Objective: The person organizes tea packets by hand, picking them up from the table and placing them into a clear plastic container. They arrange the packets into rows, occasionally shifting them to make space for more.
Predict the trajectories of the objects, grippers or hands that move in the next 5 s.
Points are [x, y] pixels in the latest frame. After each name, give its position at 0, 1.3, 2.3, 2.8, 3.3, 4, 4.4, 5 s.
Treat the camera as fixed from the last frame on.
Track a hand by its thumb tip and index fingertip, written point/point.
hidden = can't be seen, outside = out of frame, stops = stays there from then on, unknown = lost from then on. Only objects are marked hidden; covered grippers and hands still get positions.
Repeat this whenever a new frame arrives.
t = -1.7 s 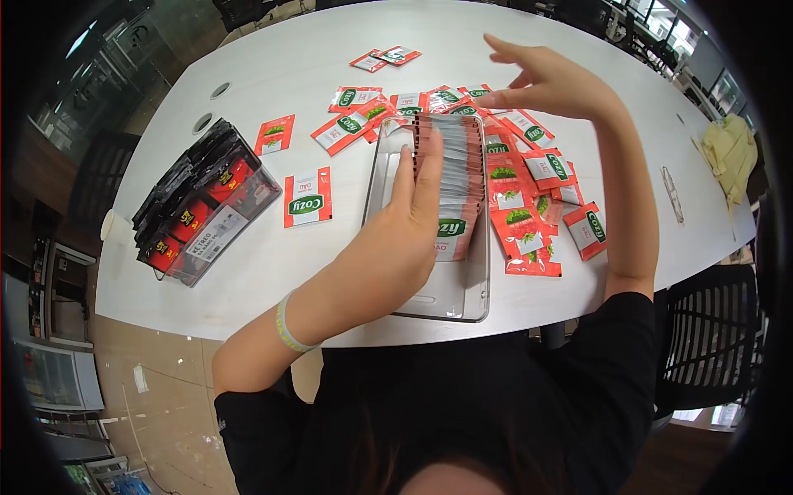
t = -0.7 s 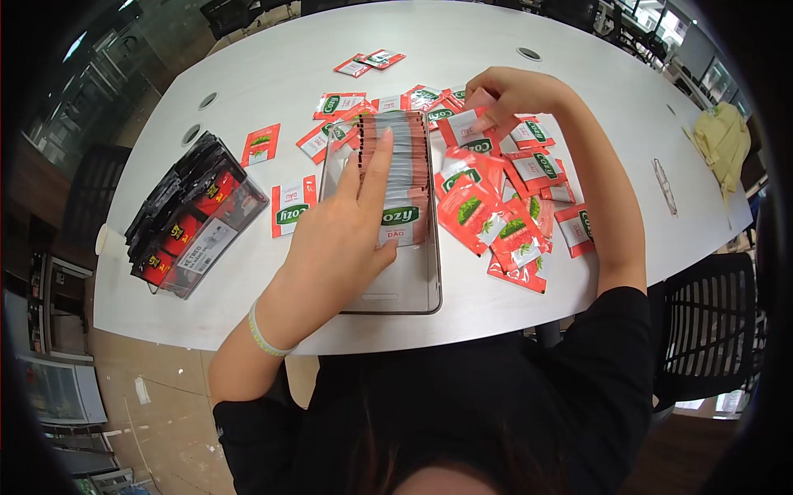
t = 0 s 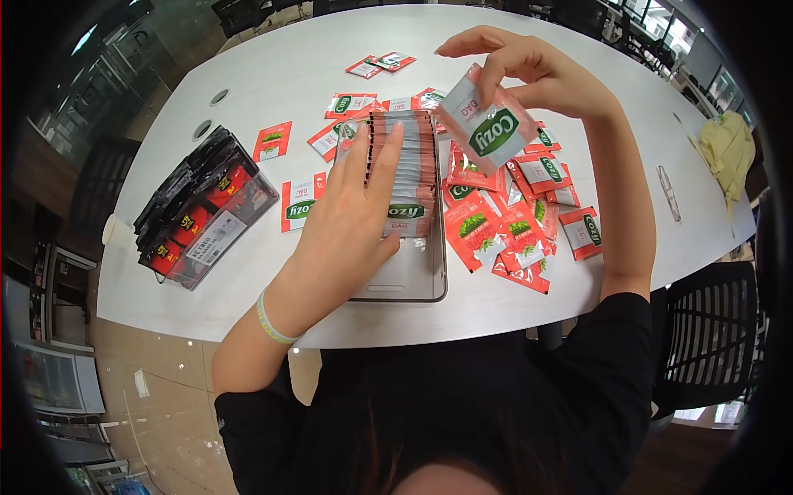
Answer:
pink Cozy tea packet: [487, 120] [402, 187] [403, 216] [409, 210] [409, 210] [409, 210] hidden hidden
pink Cozy tea packet: [545, 172] hidden hidden [543, 177] [538, 203] [530, 151] [414, 198] [411, 215]
left hand: [391, 231]/[395, 129] [372, 229]/[371, 142] [383, 240]/[358, 202] [386, 231]/[356, 193] [383, 225]/[351, 181] [390, 228]/[365, 216] [387, 226]/[371, 214] [392, 242]/[368, 220]
right hand: [497, 107]/[495, 107] [440, 187]/[386, 131] [416, 193]/[370, 132] [552, 197]/[550, 180] [546, 235]/[524, 192] [541, 166]/[539, 153] [439, 196]/[459, 180] [423, 196]/[381, 146]

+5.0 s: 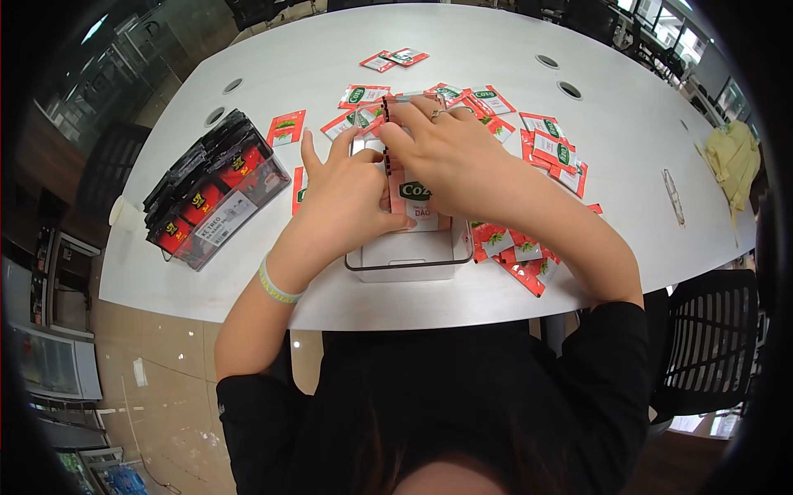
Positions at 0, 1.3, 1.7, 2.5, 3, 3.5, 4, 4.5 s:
clear plastic container: [409, 198] [395, 198] [392, 194] [392, 194] [392, 194] [392, 194] [402, 201] [388, 217]
pink Cozy tea packet: [421, 200] [406, 213] stops
red Cozy tea packet: [491, 235] [491, 235] [491, 235] [491, 235] [474, 201] [495, 183] stops
red Cozy tea packet: hidden [529, 263] [529, 263] [529, 263] [525, 234] [521, 243] stops
red Cozy tea packet: [300, 191] [300, 191] [300, 191] [318, 130] hidden hidden hidden hidden
left hand: [402, 226]/[378, 204] [377, 232]/[342, 216] [280, 136]/[282, 123] [323, 145]/[322, 123] [340, 130]/[331, 110] [352, 120]/[348, 106] [348, 100]/[376, 101] [328, 129]/[350, 122]
right hand: [433, 183]/[395, 132] [468, 114]/[478, 110] [409, 120]/[391, 97] [524, 184]/[518, 138] [498, 215]/[484, 168] [528, 151]/[542, 119] [559, 228]/[542, 144] [541, 163]/[539, 137]

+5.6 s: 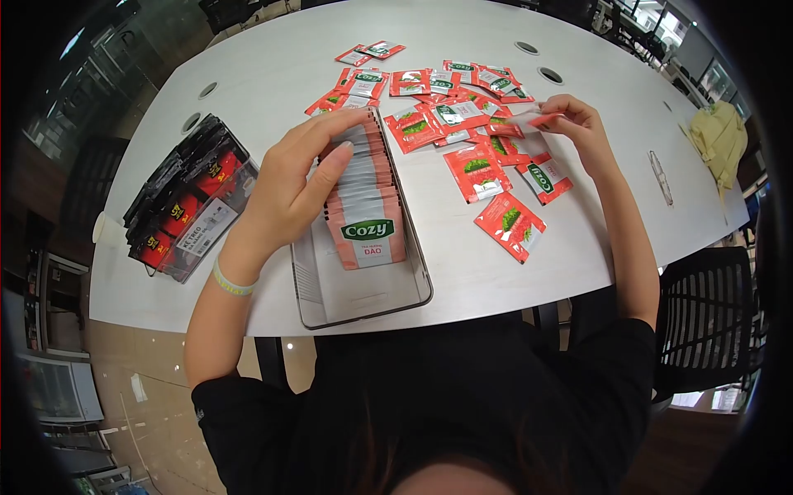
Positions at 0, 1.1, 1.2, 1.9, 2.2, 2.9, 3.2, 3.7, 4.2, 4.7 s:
clear plastic container: [361, 223] [356, 224] [357, 225] [373, 217] [371, 218] [372, 217] [373, 217] [369, 217] [377, 217] [384, 210]
red Cozy tea packet: [527, 121] [365, 245] [371, 239] [385, 225] [385, 225] [385, 225] [385, 225] hidden hidden hidden
red Cozy tea packet: [477, 172] [477, 172] [477, 172] [477, 172] [469, 172] [471, 140] [393, 225] [386, 232] [389, 228] [407, 219]
left hand: [347, 149]/[360, 120] [331, 233]/[347, 110] [327, 248]/[344, 114] [363, 242]/[379, 135] [366, 246]/[378, 136] [364, 245]/[377, 135] [363, 247]/[376, 138] [361, 237]/[363, 131] [346, 217]/[361, 118] [349, 199]/[352, 112]
right hand: [549, 118]/[544, 113] [386, 237]/[380, 218] [399, 226]/[390, 210] [485, 179]/[486, 146] [494, 203]/[468, 156] [470, 157]/[465, 126] [412, 212]/[403, 190] [410, 205]/[407, 183] [420, 203]/[420, 180] [453, 200]/[426, 126]

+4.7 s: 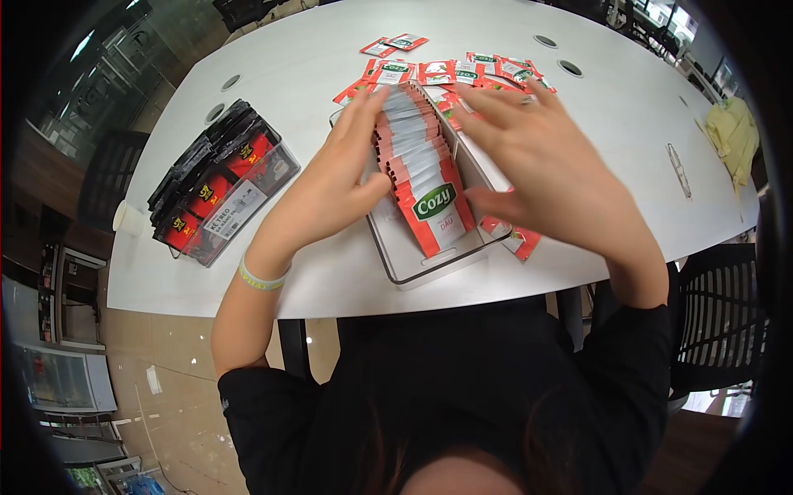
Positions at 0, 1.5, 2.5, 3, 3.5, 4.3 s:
clear plastic container: [421, 188] [425, 185] [423, 204] [420, 201] [436, 179] [430, 171]
red Cozy tea packet: [515, 236] [523, 204] [498, 157] [529, 143] [503, 97] [445, 184]
left hand: [387, 176]/[390, 93] [416, 224]/[412, 100] [429, 188]/[426, 143] [426, 180]/[419, 151] [439, 179]/[433, 147] [439, 208]/[427, 92]
right hand: [490, 178]/[464, 107] [544, 205]/[534, 182] [497, 165]/[476, 123] [512, 149]/[508, 101] [501, 91]/[482, 53] [446, 154]/[438, 143]

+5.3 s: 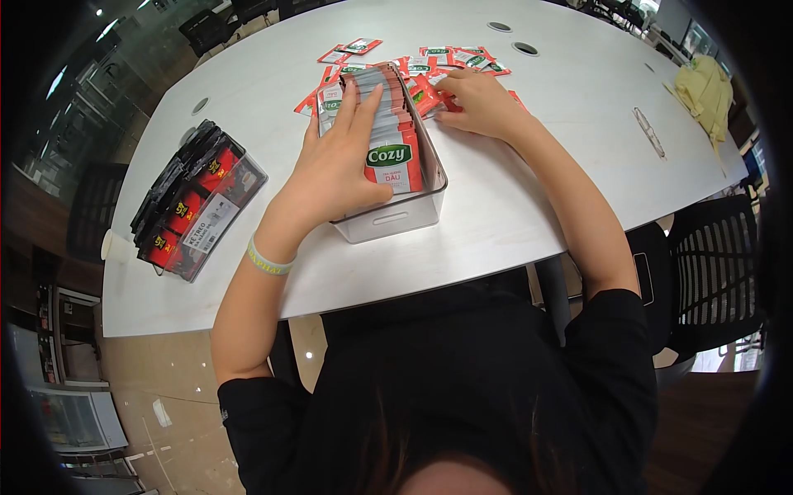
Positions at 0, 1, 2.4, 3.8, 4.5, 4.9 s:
red Cozy tea packet: [449, 99] [411, 57] [411, 51] [391, 184] [395, 190] [395, 190]
right hand: [440, 113]/[442, 95] [436, 69]/[432, 38] [440, 60]/[440, 27] [383, 185]/[354, 164] [442, 64]/[442, 55] [435, 102]/[427, 85]

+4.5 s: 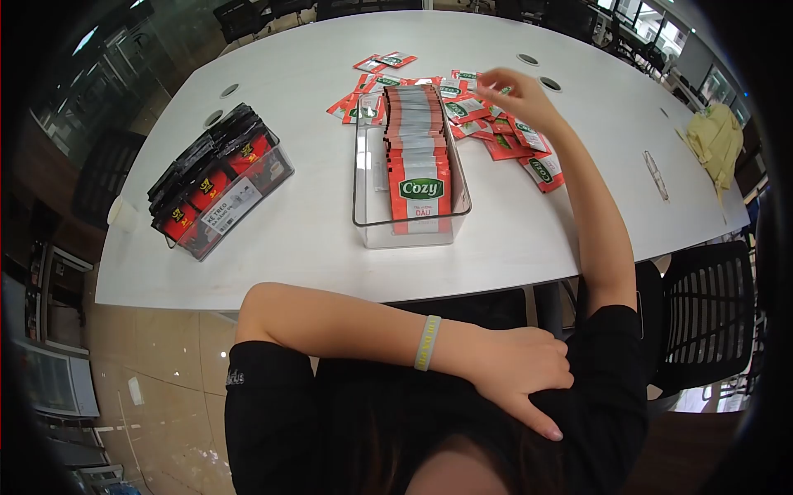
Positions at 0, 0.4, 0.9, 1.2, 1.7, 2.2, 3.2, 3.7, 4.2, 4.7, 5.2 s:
red Cozy tea packet: [465, 110] [466, 115] [477, 128] [452, 73] [437, 163] [432, 185] [422, 208] hidden hidden hidden hidden
red Cozy tea packet: hidden hidden hidden hidden hidden [466, 127] [434, 121] [423, 203] stops
left hand: [541, 440]/[533, 385] [456, 131]/[439, 112] [388, 105]/[383, 96] [390, 96]/[385, 93] [424, 156]/[416, 137] [414, 182]/[394, 175] [378, 106]/[364, 107] [413, 179]/[396, 174] [75, 414]/[52, 378] [85, 432]/[54, 380] [122, 440]/[85, 373]
right hand: [476, 90]/[477, 82] [463, 124]/[457, 107] [482, 117]/[482, 106] [478, 73]/[471, 44] [444, 141]/[450, 135] [466, 119]/[469, 104] [450, 130]/[439, 105] [443, 158]/[441, 137] [470, 141]/[473, 123] [460, 145]/[466, 115] [462, 153]/[478, 126]

